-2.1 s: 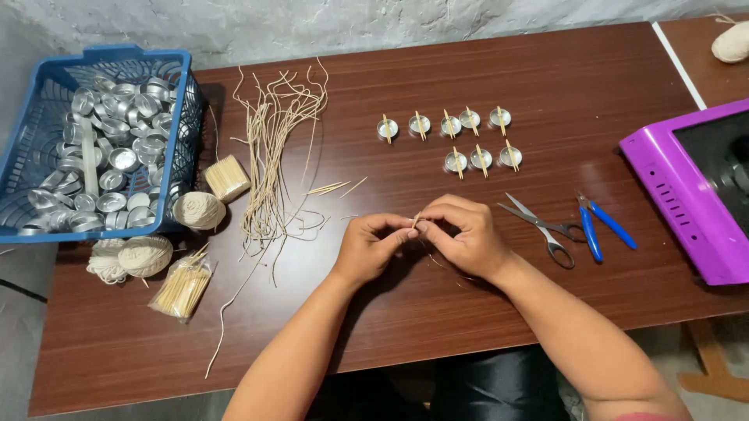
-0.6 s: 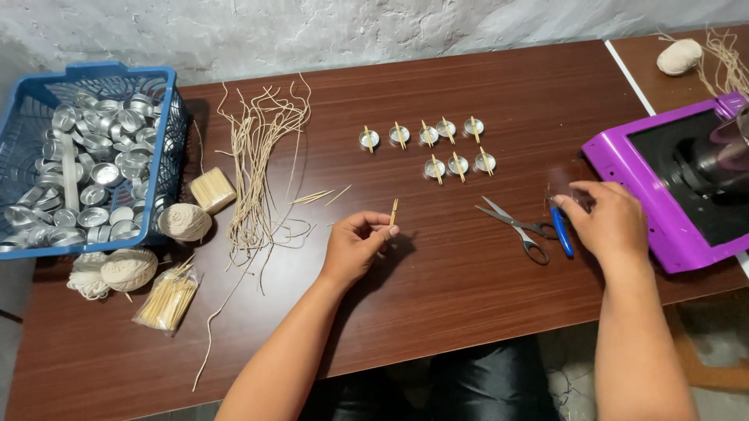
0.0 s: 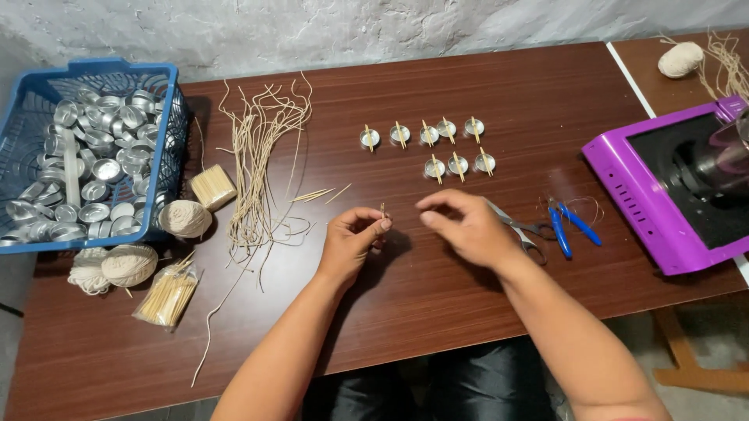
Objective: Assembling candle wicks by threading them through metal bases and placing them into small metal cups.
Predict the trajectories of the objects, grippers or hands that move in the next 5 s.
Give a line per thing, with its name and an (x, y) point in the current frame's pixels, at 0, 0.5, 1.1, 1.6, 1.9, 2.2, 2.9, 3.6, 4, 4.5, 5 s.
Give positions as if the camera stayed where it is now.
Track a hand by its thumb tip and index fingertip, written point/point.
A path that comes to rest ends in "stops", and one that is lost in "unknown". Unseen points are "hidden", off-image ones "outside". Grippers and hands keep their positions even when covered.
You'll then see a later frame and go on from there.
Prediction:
toothpick wick holder with wick: (383, 214) (394, 207) (394, 206) (394, 207) (391, 206) (392, 204) (411, 199) stops
small metal cup: hidden hidden hidden hidden hidden (138, 86) (397, 212) (411, 200) stops
left hand: (390, 221)/(383, 215) (402, 226)/(392, 215) (122, 154)/(130, 145) (122, 165)/(134, 162) (114, 158)/(111, 143) (143, 81)/(132, 58) (401, 225)/(396, 201) (409, 218)/(400, 193) (408, 220)/(400, 197) stops
right hand: (424, 216)/(419, 204) (393, 224)/(390, 226) (394, 221)/(391, 226) (395, 222)/(391, 222) (393, 222)/(390, 223) (395, 222)/(391, 225) (419, 210)/(415, 219) (421, 212)/(417, 220) (424, 210)/(422, 216) (422, 222)/(425, 222) (423, 215)/(420, 224)

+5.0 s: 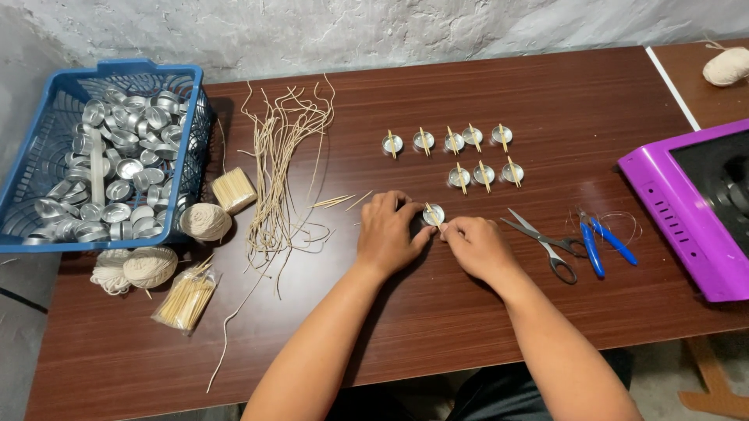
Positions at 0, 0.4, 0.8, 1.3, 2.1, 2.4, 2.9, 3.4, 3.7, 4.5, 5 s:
right hand: (445, 228)/(442, 237) (448, 229)/(445, 242) (442, 234)/(442, 241) (445, 224)/(440, 233) (441, 228)/(440, 236) (448, 229)/(445, 237) (448, 231)/(444, 240) (448, 231)/(444, 236) (448, 233)/(444, 235) (452, 226)/(448, 208) (453, 228)/(450, 209)

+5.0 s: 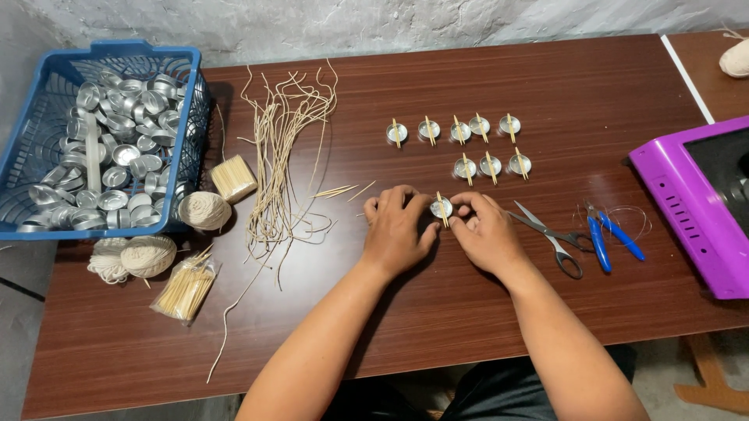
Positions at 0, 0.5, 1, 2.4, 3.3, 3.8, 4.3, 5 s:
toothpick wick holder with wick: (442, 208) (444, 208) (440, 211) (439, 212) (441, 204) (441, 190) (441, 172) (443, 172)
small metal cup: (441, 208) (441, 208) (438, 210) (438, 212) (438, 204) (440, 190) (440, 172) (440, 172)
left hand: (433, 229)/(428, 203) (435, 229)/(433, 211) (433, 228)/(432, 207) (433, 229)/(430, 198) (434, 220)/(425, 182) (435, 206)/(424, 167) (437, 189)/(424, 151) (383, 174)/(388, 144)

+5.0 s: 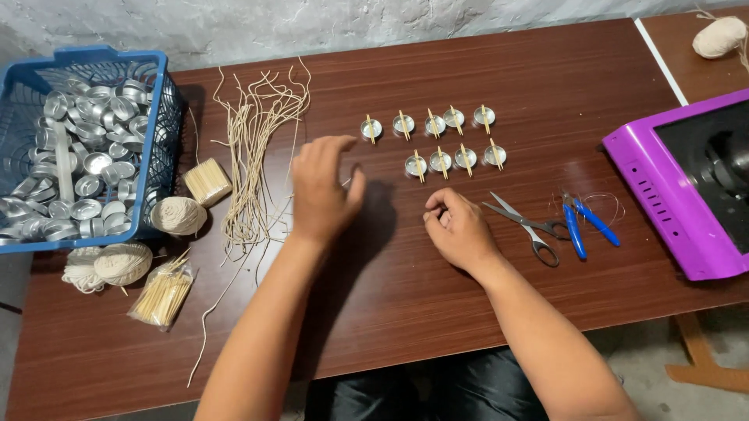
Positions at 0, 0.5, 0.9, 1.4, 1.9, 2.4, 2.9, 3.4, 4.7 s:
pair of toothpicks: (337, 188) (337, 188) (337, 188) (337, 188) (331, 192) (342, 207) (320, 196) (372, 191) (362, 204)
left hand: (355, 170)/(356, 140) (340, 210)/(338, 214) (276, 182)/(283, 185) (281, 211)/(272, 195) (288, 151)/(288, 143) (305, 183)/(306, 177) (282, 179)/(284, 174) (344, 194)/(340, 183) (370, 209)/(368, 206)
right hand: (433, 218)/(430, 208) (427, 218)/(425, 210) (426, 218)/(425, 207) (414, 223)/(411, 211) (340, 193)/(334, 186) (352, 206)/(360, 205) (331, 196)/(332, 192) (374, 202)/(372, 210) (366, 221)/(370, 217)

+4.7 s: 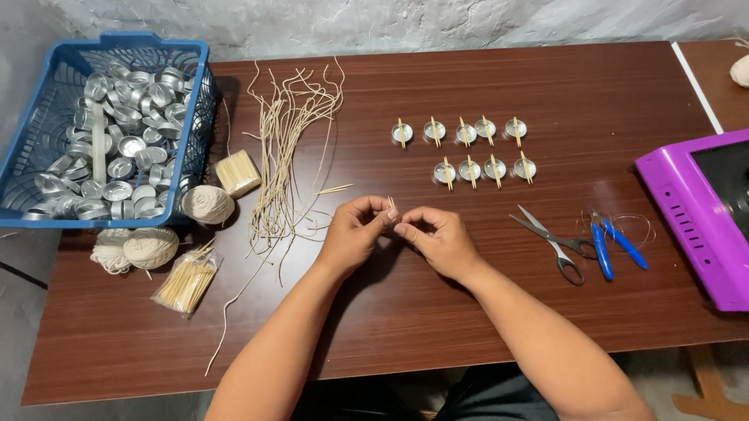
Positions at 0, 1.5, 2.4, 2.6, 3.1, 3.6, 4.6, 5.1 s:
pair of toothpicks: (392, 207) (394, 206) (408, 217) stops
left hand: (399, 212)/(397, 210) (402, 209)/(401, 211) (408, 224)/(410, 220) (408, 224)/(409, 222) stops
right hand: (394, 225)/(397, 221) (398, 225)/(399, 221) (417, 207)/(409, 210) (422, 205)/(413, 209) (416, 207)/(408, 214) (412, 213)/(404, 214) (413, 214)/(413, 197) (412, 221)/(408, 209)

